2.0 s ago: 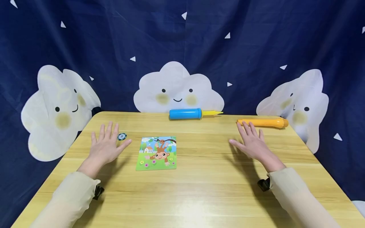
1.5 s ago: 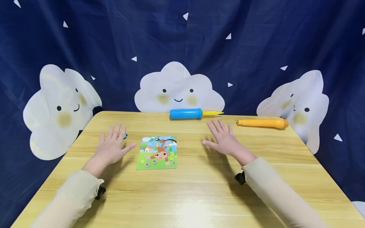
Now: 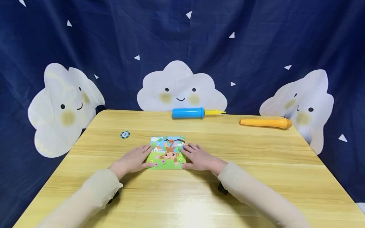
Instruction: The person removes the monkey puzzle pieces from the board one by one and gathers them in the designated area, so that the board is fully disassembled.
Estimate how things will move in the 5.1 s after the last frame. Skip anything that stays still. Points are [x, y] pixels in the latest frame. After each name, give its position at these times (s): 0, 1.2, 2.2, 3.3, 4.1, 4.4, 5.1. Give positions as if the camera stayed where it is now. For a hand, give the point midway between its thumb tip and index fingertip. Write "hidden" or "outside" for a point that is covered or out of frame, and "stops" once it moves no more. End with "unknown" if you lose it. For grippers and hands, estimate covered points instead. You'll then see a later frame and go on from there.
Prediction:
monkey puzzle board: [168, 153] [197, 159] stops
puzzle piece with cloud and treetop: hidden hidden [186, 147] [187, 147] [194, 140] [218, 138] [232, 139]
left hand: [152, 156] [183, 162] unknown
right hand: [180, 158] [211, 164] [185, 149] [184, 148] [195, 139] [219, 134] [234, 136]

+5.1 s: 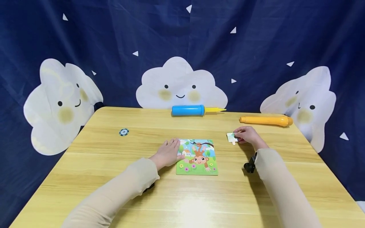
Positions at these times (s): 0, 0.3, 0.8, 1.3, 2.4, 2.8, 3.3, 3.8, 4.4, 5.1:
right hand: [234, 134] [233, 134] [233, 135] [212, 130] [189, 149] [189, 149] [189, 148] [191, 144] [197, 150] [198, 150]

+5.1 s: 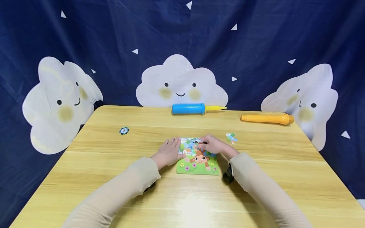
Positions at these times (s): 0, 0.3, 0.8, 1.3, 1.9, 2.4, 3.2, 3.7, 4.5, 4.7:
puzzle piece with monkey tail and branch: [197, 142] [199, 141] [234, 132] [254, 137] stops
right hand: [199, 148] [203, 141] [239, 128] [258, 135] [257, 136] [247, 125] [202, 151] stops

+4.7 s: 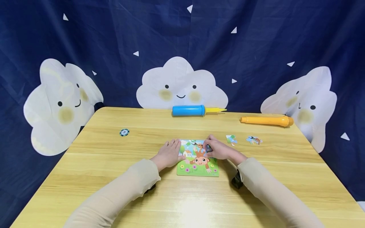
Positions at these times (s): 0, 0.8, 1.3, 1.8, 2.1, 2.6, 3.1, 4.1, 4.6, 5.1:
puzzle piece with curved branch and sky: [209, 147] [209, 146] [216, 137] [266, 132] [276, 140] stops
right hand: [204, 154] [202, 149] [216, 136] [268, 130] [280, 137] [281, 140] [279, 133] [192, 154] [187, 157] [187, 158]

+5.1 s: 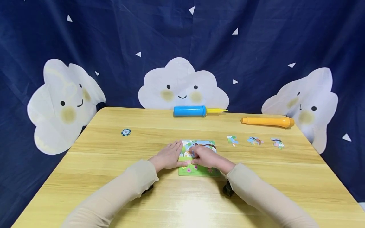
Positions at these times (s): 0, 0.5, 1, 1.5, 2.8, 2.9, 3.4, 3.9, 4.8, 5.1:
puzzle piece with house and fence: [189, 155] [190, 154] [204, 150] [232, 155] [240, 162] stops
right hand: [188, 158] [191, 154] [207, 147] [234, 151] [241, 157] [240, 155] [216, 148] [199, 158] stops

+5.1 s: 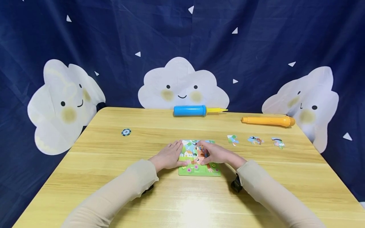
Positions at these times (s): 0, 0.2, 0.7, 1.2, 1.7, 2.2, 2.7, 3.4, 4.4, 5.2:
puzzle piece with monkey face: [199, 155] [199, 155] [200, 154] [199, 153] [201, 155] [214, 149] [252, 151] [268, 162] hidden [267, 162]
right hand: [197, 156] [197, 155] [197, 155] [197, 153] [202, 152] [217, 145] [254, 147] [268, 158] [228, 149] [207, 159]

